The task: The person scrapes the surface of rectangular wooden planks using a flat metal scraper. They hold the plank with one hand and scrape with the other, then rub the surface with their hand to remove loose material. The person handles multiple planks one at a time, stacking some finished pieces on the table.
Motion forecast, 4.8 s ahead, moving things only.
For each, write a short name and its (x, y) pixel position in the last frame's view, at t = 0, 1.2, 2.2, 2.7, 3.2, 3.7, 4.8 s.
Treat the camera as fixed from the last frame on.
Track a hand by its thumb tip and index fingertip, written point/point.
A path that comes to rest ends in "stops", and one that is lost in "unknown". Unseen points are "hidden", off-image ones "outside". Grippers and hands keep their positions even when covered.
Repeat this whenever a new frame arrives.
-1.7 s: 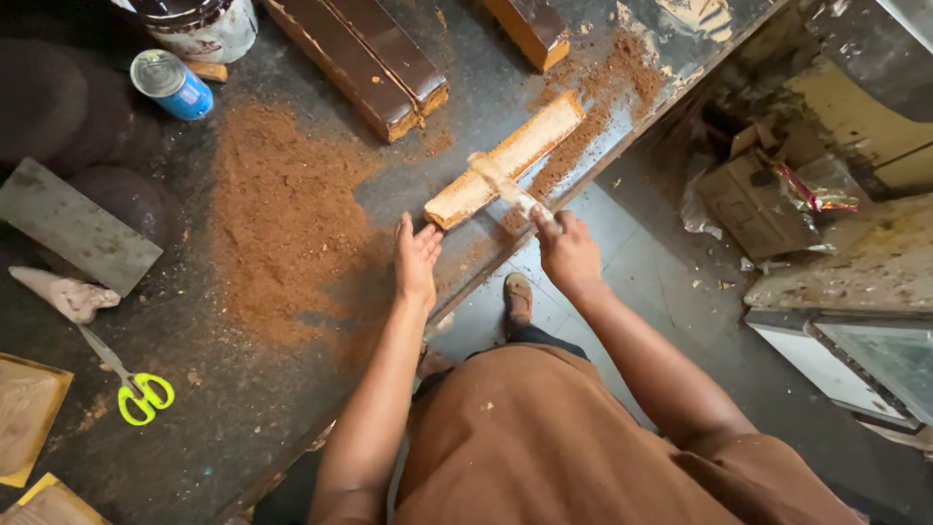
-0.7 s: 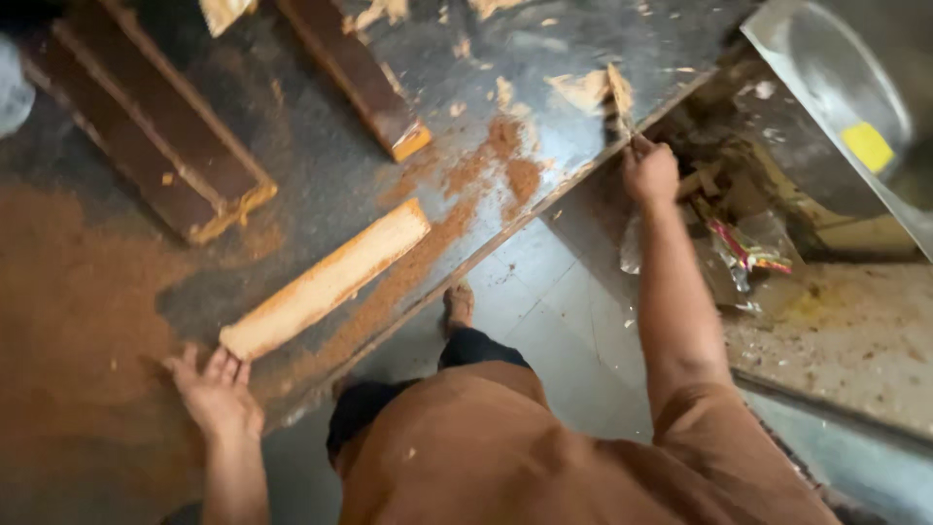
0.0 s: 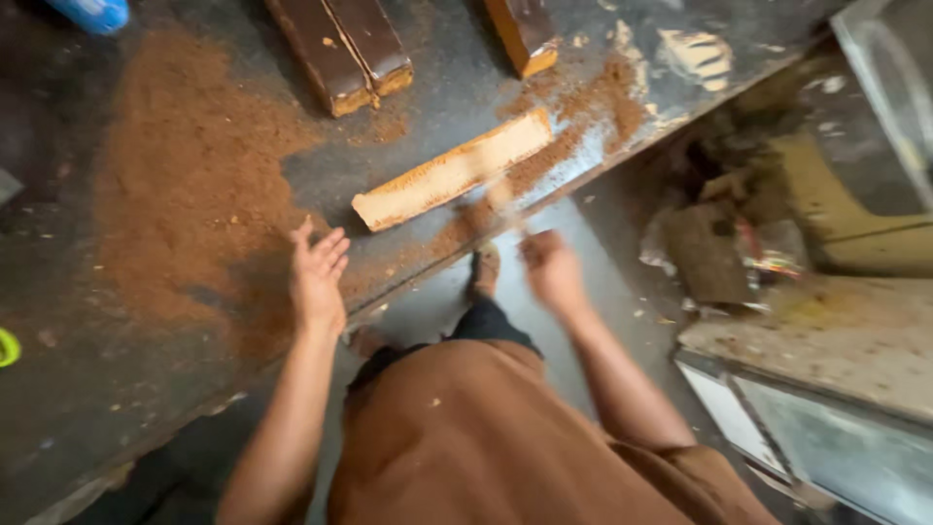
flat metal spatula: (501, 197) (436, 224) (599, 94) (674, 34) stops
left hand: (295, 239)/(310, 223) (304, 234)/(321, 221) (184, 281)/(180, 252) (162, 333)/(168, 308) (234, 265)/(229, 237) (288, 254)/(284, 234) (365, 189)/(347, 194)
right hand: (524, 247)/(523, 246) (483, 265)/(475, 255) (219, 258)/(199, 193) (233, 170)/(228, 180) (455, 148)/(465, 126) (500, 122)/(518, 76) (534, 115)/(542, 122)

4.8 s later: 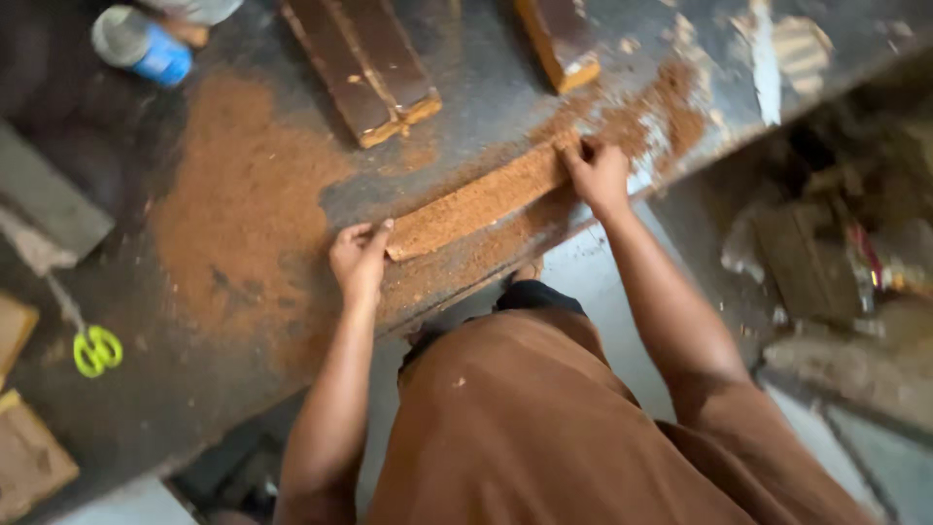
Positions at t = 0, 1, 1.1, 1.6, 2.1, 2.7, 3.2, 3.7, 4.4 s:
long chocolate-topped cake plank: (481, 201) (527, 168) (571, 150) (471, 77) (379, 18) outside stops
left hand: (387, 224)/(372, 227) (415, 168)/(431, 160) (459, 121)/(475, 122) (431, 159)/(436, 154) (354, 191)/(318, 180) (331, 195)/(294, 186) (338, 213)/(305, 200) (258, 338)/(241, 325) (278, 211)/(243, 174)
right hand: (565, 147)/(577, 151) (639, 147)/(620, 133) (675, 163)/(656, 148) (541, 149)/(541, 141) (441, 120)/(444, 112) (606, 153)/(631, 112) (556, 173)/(585, 146) (464, 224)/(484, 201) (306, 198)/(291, 179)

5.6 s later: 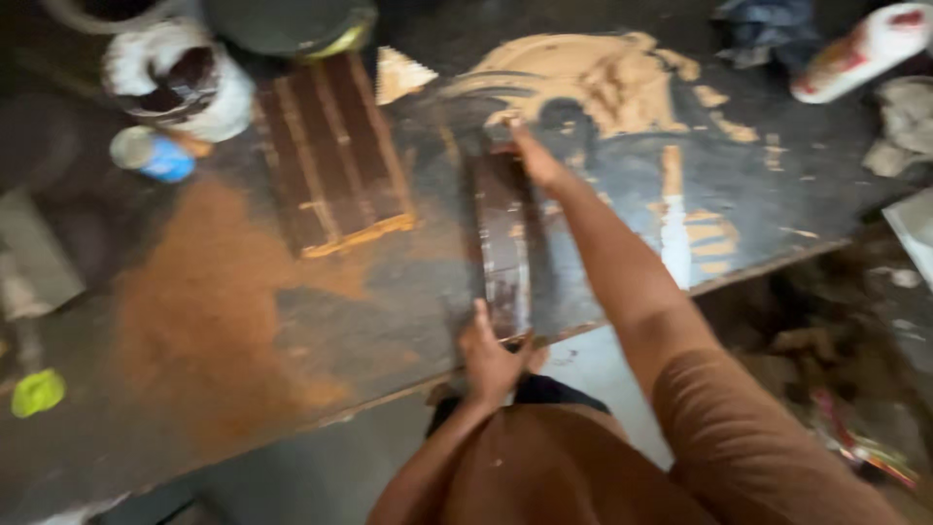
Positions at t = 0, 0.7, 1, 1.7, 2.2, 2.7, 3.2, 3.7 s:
flat metal spatula: (675, 219) (675, 219) (654, 203) (757, 231) (641, 137) (545, 63) (644, 187) (664, 234)
long chocolate-topped cake plank: (503, 241) (386, 361) (387, 341) (407, 323) (408, 329) (386, 299) (383, 315) (389, 321)
left hand: (534, 337)/(476, 301) (329, 378)/(278, 356) (360, 357)/(338, 338) (449, 320)/(415, 315) (470, 321)/(436, 338) (463, 318)/(429, 318) (456, 319)/(422, 316) (456, 325)/(416, 321)
right hand: (519, 127)/(503, 126) (481, 321)/(505, 282) (613, 236)/(634, 222) (742, 276)/(758, 253) (646, 174)/(654, 144) (555, 117)/(574, 73) (667, 224)/(657, 216) (667, 256)/(651, 271)

